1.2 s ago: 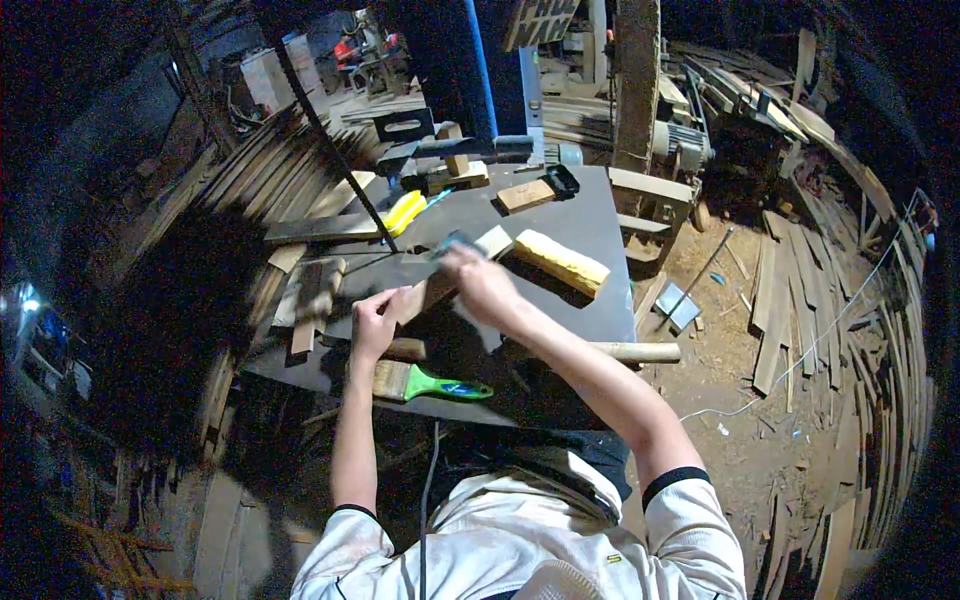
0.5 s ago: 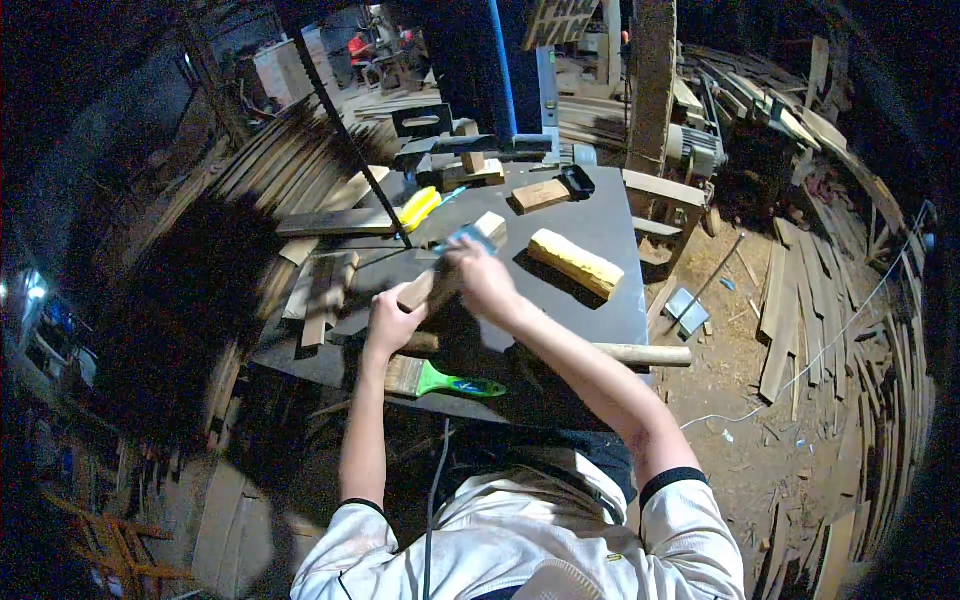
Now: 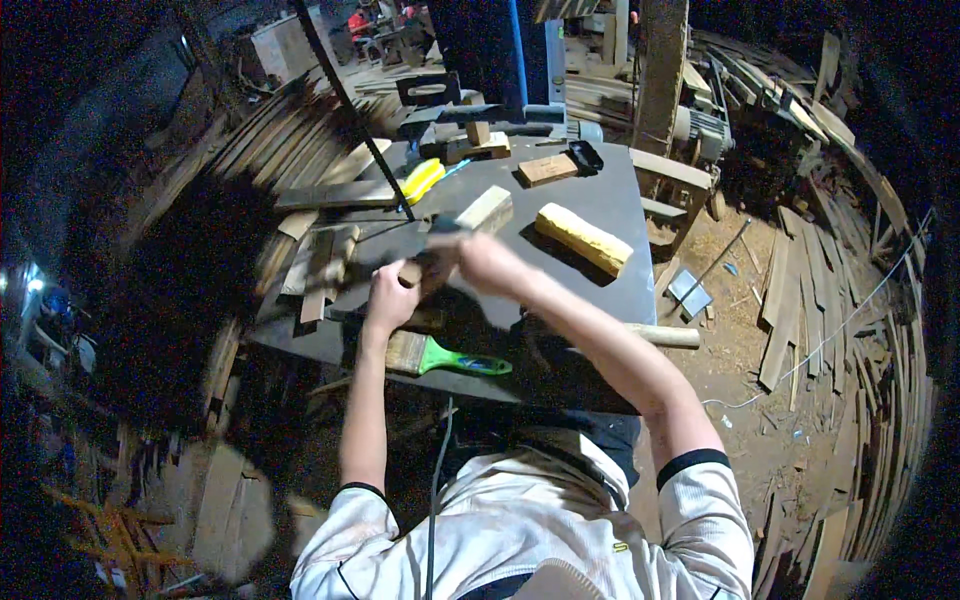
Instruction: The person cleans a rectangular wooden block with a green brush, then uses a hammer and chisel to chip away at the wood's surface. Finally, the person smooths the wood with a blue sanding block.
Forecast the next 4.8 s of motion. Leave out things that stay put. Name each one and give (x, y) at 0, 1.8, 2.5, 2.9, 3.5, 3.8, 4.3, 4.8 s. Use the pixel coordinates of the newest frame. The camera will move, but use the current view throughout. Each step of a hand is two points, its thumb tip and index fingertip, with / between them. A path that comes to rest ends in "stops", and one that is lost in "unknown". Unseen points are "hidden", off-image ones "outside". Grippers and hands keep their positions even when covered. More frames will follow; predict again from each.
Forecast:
rectangular wooden block: (461, 234) (479, 246) (495, 249) (503, 238) (489, 250) (482, 253) (480, 255) (492, 244)
blue sanding block: (446, 231) (485, 215) (530, 207) (474, 238) (510, 220) (500, 216) (484, 231) (495, 224)
left hand: (437, 270)/(425, 259) (439, 282)/(440, 249) (459, 290)/(444, 236) (464, 280)/(440, 230) (473, 281)/(447, 225) (474, 280)/(448, 230) (470, 281)/(439, 229) (475, 279)/(449, 225)
right hand: (464, 247)/(440, 229) (492, 241)/(478, 235) (517, 240)/(503, 227) (481, 257)/(473, 243) (508, 246)/(501, 228) (502, 244)/(489, 228) (495, 259)/(484, 243) (500, 242)/(490, 226)

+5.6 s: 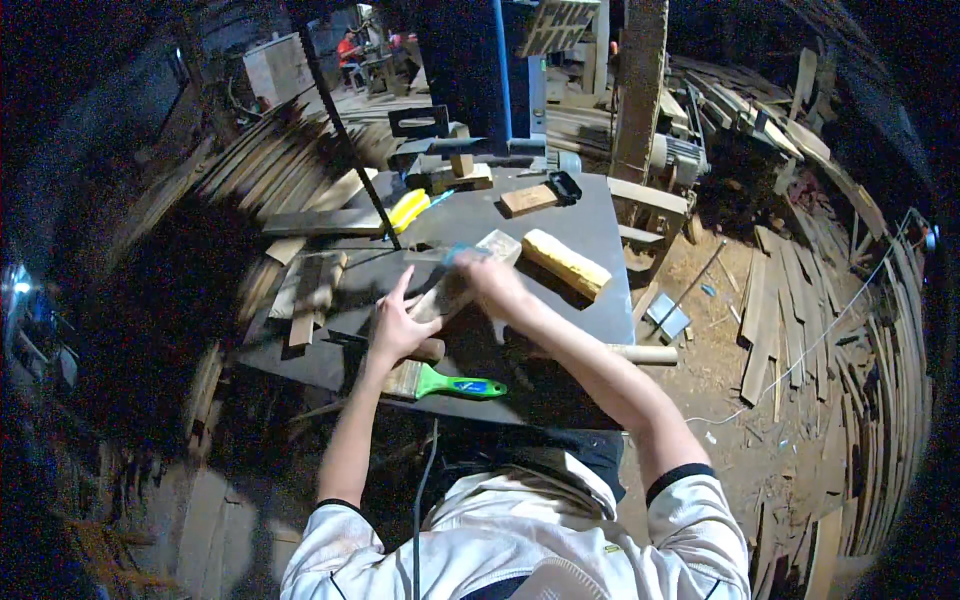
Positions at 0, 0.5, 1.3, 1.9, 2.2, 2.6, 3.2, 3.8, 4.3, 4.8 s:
rectangular wooden block: (456, 286) (471, 273) (465, 278) (464, 286) (467, 286) (467, 285) (465, 285) (488, 265) (453, 284) (467, 285)
blue sanding block: (463, 256) (454, 275) (473, 273) (461, 256) (502, 236) (475, 254) (484, 242) (456, 263) (470, 251) (500, 240)
left hand: (445, 316)/(414, 267) (436, 307)/(413, 277) (442, 311)/(429, 289) (447, 304)/(430, 261) (447, 315)/(421, 266) (452, 309)/(403, 247) (443, 315)/(397, 255) (444, 310)/(401, 253) (434, 307)/(409, 263) (439, 311)/(427, 269)
right hand: (461, 286)/(455, 275) (465, 298)/(453, 290) (487, 298)/(471, 284) (486, 286)/(459, 257) (508, 273)/(493, 244) (481, 288)/(463, 266) (488, 284)/(468, 262) (469, 285)/(457, 269) (478, 283)/(464, 268) (494, 274)/(478, 256)

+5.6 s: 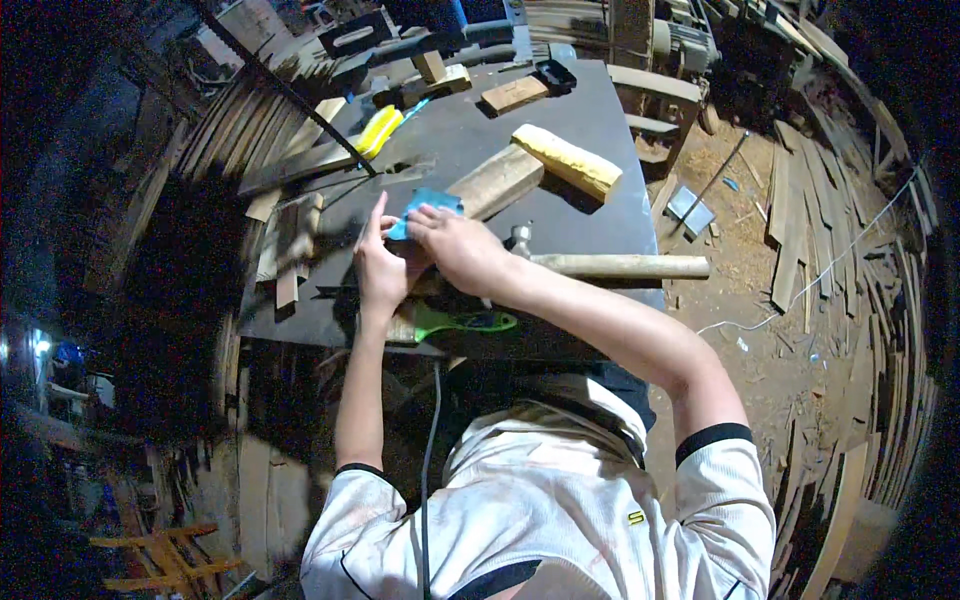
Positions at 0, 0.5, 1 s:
rectangular wooden block: (471, 198) (451, 213) (455, 212)
blue sanding block: (425, 208) (462, 178) (495, 162)
right hand: (439, 225)/(430, 213) (473, 221)/(466, 214) (482, 195)/(476, 182)

